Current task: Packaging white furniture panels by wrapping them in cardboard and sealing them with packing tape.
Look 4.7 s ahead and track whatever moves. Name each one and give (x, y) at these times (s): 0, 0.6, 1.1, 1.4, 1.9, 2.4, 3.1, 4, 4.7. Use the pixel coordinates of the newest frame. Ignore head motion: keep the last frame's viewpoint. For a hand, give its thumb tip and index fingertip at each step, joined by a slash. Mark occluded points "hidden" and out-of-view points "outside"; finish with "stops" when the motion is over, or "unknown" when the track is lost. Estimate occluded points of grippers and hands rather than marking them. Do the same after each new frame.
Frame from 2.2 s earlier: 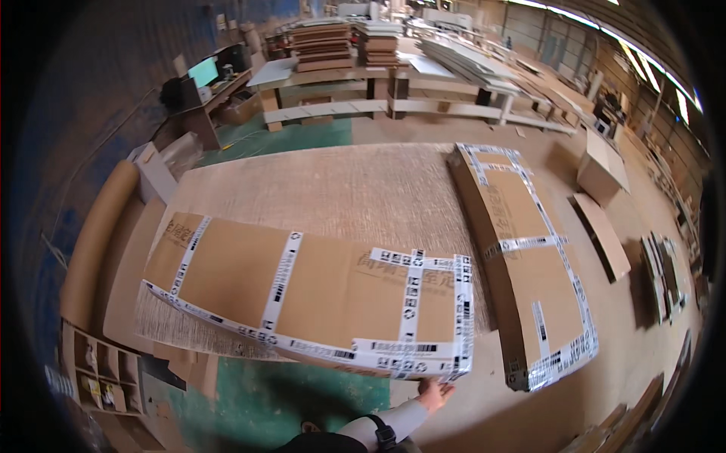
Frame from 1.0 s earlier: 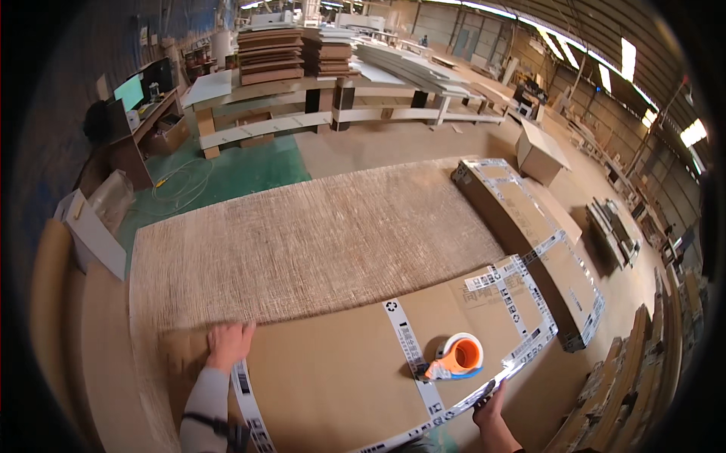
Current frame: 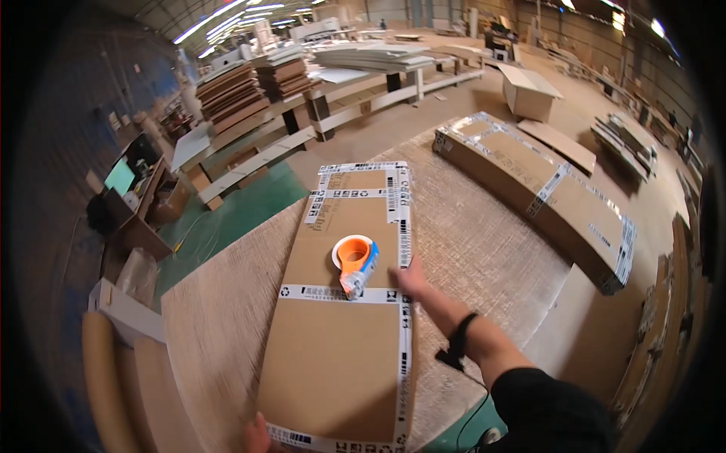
long taped cardboard package: (344, 311) (440, 333) (442, 339) (434, 340) (444, 338) (442, 339) (469, 328) (422, 329) (426, 334)
orange and blue tape dispenser: (355, 263) (355, 263) (355, 263) (355, 263) (355, 263) (355, 263) (355, 263) (355, 263) (503, 311)
left hand: (267, 420)/(257, 413) (436, 452)/outside outside outside outside outside outside (549, 415)/(555, 397) (548, 411)/(553, 394)
right hand: (392, 270)/(401, 262) (533, 382)/(531, 384) (546, 406)/(554, 405) (546, 411)/(542, 403) (539, 410)/(546, 372) (537, 409)/(530, 406) (565, 378)/(529, 400) (517, 306)/(514, 299) (501, 297)/(492, 279)

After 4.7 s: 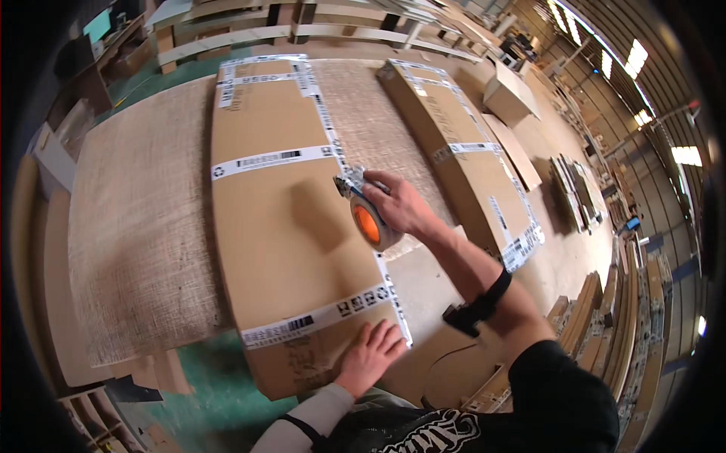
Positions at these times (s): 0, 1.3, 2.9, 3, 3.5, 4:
long taped cardboard package: (286, 202) (318, 223) (309, 224) (306, 214) (320, 217) (320, 217)
orange and blue tape dispenser: (368, 212) hidden (309, 386) (334, 403) (396, 429) (425, 359)
left hand: (391, 355)/(402, 339) (343, 367)/(366, 343) (226, 343)/(249, 341) (235, 339)/(252, 336) (351, 403)/(344, 428) (428, 290)/(419, 277)
right hand: (367, 189)/(368, 175) (369, 361)/(381, 344) (294, 394)/(308, 376) (323, 420)/(337, 402) (392, 449)/(402, 425) (424, 359)/(427, 344)

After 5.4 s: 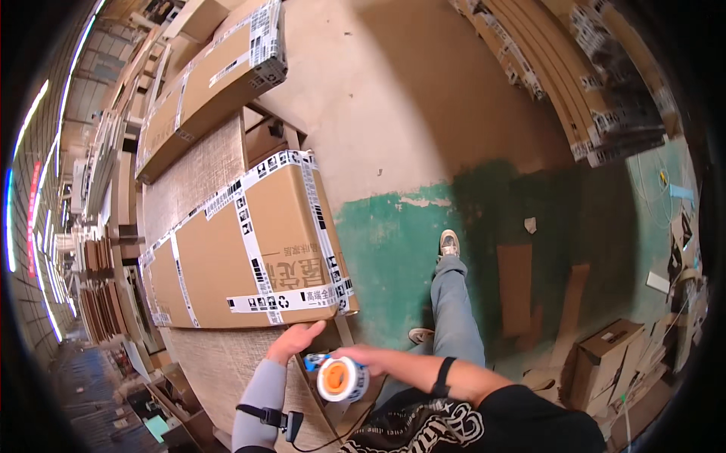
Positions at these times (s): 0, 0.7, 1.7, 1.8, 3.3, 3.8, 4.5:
long taped cardboard package: (210, 266) (210, 266) (248, 274) (227, 240) (210, 273) stops
orange and blue tape dispenser: (338, 377) (324, 328) (311, 288) (280, 242) (267, 246) (273, 142) (270, 121)
left hand: (325, 317)/(330, 314) (330, 343)/(347, 316) (391, 276)/(388, 277) (372, 283)/(362, 277) (282, 246)/(279, 276) (326, 309)/(348, 326) (298, 165)/(278, 181)
right hand: (334, 351)/(329, 358) (374, 308)/(328, 337) (314, 224)/(303, 268) (301, 198)/(289, 239) (215, 220)/(213, 220) (289, 112)/(276, 150) (274, 133)/(272, 142)

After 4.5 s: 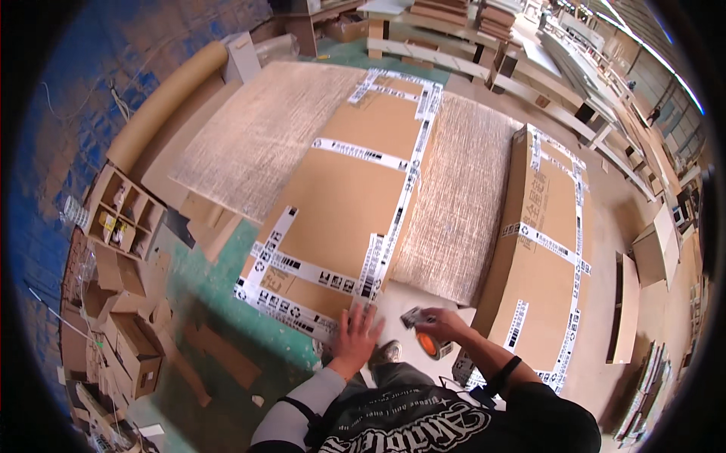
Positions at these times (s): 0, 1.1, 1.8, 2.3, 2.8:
long taped cardboard package: (349, 187) (354, 191) (347, 198) (354, 292) (334, 277)
orange and blue tape dispenser: (429, 333) (459, 248) stops
left hand: (368, 330)/(365, 310) (247, 272)/(260, 283) (298, 285)/(307, 292) (316, 375)/(320, 372) (290, 226)/(289, 229)
right hand: (418, 328)/(423, 314) (395, 360)/(376, 351) (369, 342)/(363, 321) (346, 416)/(338, 390) (317, 418)/(320, 400)

